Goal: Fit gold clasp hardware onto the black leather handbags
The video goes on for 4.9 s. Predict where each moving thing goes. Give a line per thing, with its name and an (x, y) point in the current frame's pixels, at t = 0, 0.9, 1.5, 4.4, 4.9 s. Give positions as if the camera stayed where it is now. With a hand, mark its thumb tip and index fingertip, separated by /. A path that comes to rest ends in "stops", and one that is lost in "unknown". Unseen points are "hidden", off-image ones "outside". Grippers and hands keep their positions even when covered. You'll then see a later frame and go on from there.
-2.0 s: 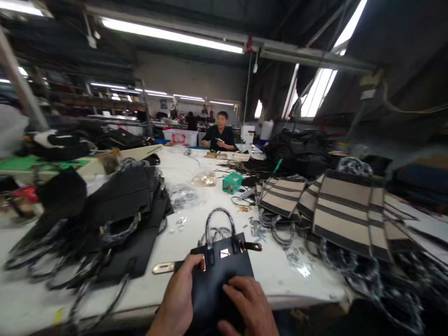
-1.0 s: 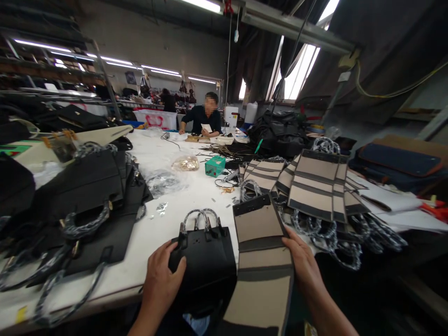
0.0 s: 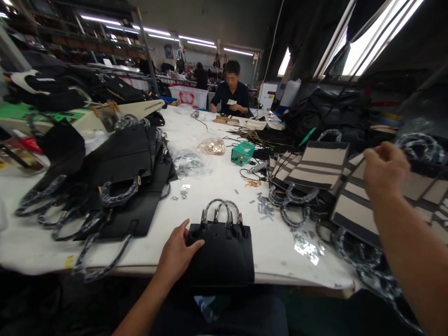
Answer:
black handbag panel with beige lining and gold clasp: (367, 201) (357, 185) stops
stack of beige and black striped panels: (315, 168) (315, 168) (315, 168) (302, 157) (305, 163)
left hand: (200, 237)/(188, 219) (205, 237)/(202, 229) (206, 232)/(204, 226) unknown
right hand: (363, 149)/(354, 153) (248, 185)/(251, 183) (242, 183)/(246, 182) (292, 161)/(289, 162) (293, 160)/(290, 160)

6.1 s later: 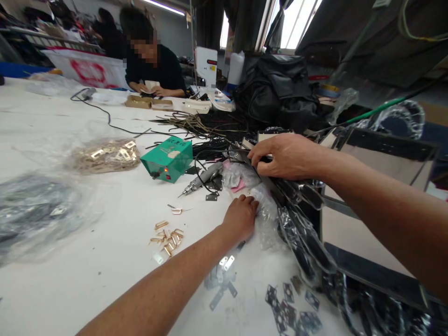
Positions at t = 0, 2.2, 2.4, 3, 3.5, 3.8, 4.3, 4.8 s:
stack of beige and black striped panels: (290, 177) hidden hidden (273, 172) stops
pink paper slip: (237, 184) hidden outside hidden outside outside outside hidden

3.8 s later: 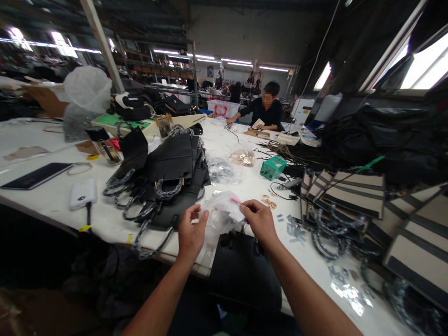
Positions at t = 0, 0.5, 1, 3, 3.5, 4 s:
clear plastic bag: (223, 213) (214, 210) (216, 210) (237, 181) (246, 169) (245, 155)
pink paper slip: (234, 201) (222, 200) hidden hidden hidden hidden
left hand: (205, 212)/(200, 208) (205, 220)/(196, 208) (207, 214)/(205, 210) (226, 180)/(223, 180) (236, 156)/(235, 156) (235, 141)/(227, 132)
right hand: (242, 207)/(241, 210) (221, 218)/(219, 209) (227, 203)/(223, 206) unknown

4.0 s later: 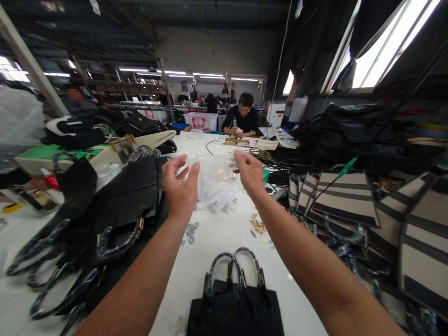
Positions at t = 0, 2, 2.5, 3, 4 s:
clear plastic bag: (216, 182) (177, 262) (182, 266) (182, 276) (172, 294)
large white tissue wrapper: (221, 198) hidden hidden (239, 215) (233, 204)
left hand: (198, 167)/(186, 157) (167, 299)/(172, 293) (169, 294)/(173, 292) (170, 291)/(174, 291) (168, 283)/(172, 287)

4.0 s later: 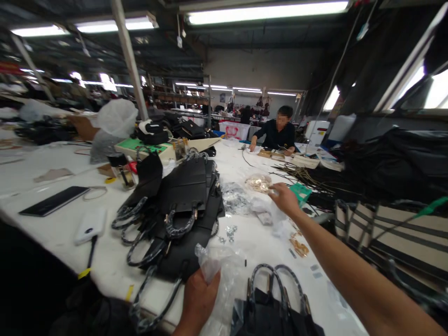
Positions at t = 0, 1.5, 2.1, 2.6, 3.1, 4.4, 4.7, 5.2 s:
clear plastic bag: (223, 280) (223, 287) (215, 281) (200, 255) (197, 257) stops
large white tissue wrapper: (279, 215) (292, 193) (236, 224) (226, 248) (228, 283) stops
white tissue wrapper: hidden hidden hidden (272, 216) (273, 226) (280, 203) (285, 196) (284, 193)
left hand: (222, 270)/(221, 275) (222, 266)/(220, 274) (214, 254)/(218, 260) (222, 263)/(223, 261) (217, 262)/(218, 260) stops
right hand: (273, 194)/(272, 190) (306, 162)/(303, 165) (240, 235)/(236, 234) (220, 308)/(213, 297) (267, 215)/(268, 213) (286, 182)/(286, 185) (293, 176)/(291, 177) (301, 168)/(298, 169)

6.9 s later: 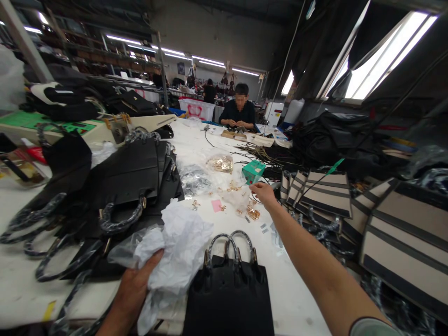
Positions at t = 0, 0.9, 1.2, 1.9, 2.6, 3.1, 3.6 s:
clear plastic bag: (126, 252) (123, 255) (123, 254) (122, 256) (117, 261) (79, 316) (103, 315)
large white tissue wrapper: (165, 285) (166, 281) (171, 275) (169, 273) (156, 293) outside outside
white tissue wrapper: (178, 233) (177, 236) (178, 233) (175, 234) (160, 242) (142, 269) (146, 281)
small thin translucent wrapper: (239, 199) (230, 196) (231, 188) (211, 204) (163, 243) (138, 301) (157, 298)
left hand: (163, 250)/(162, 246) (161, 251)/(160, 243) (159, 252)/(160, 244) (159, 251)/(159, 243) (153, 259)/(157, 248) (154, 299)/(149, 274) (134, 317)/(150, 291)
right hand: (249, 187)/(251, 191) (230, 197)/(233, 188) (239, 181)/(243, 182) unknown

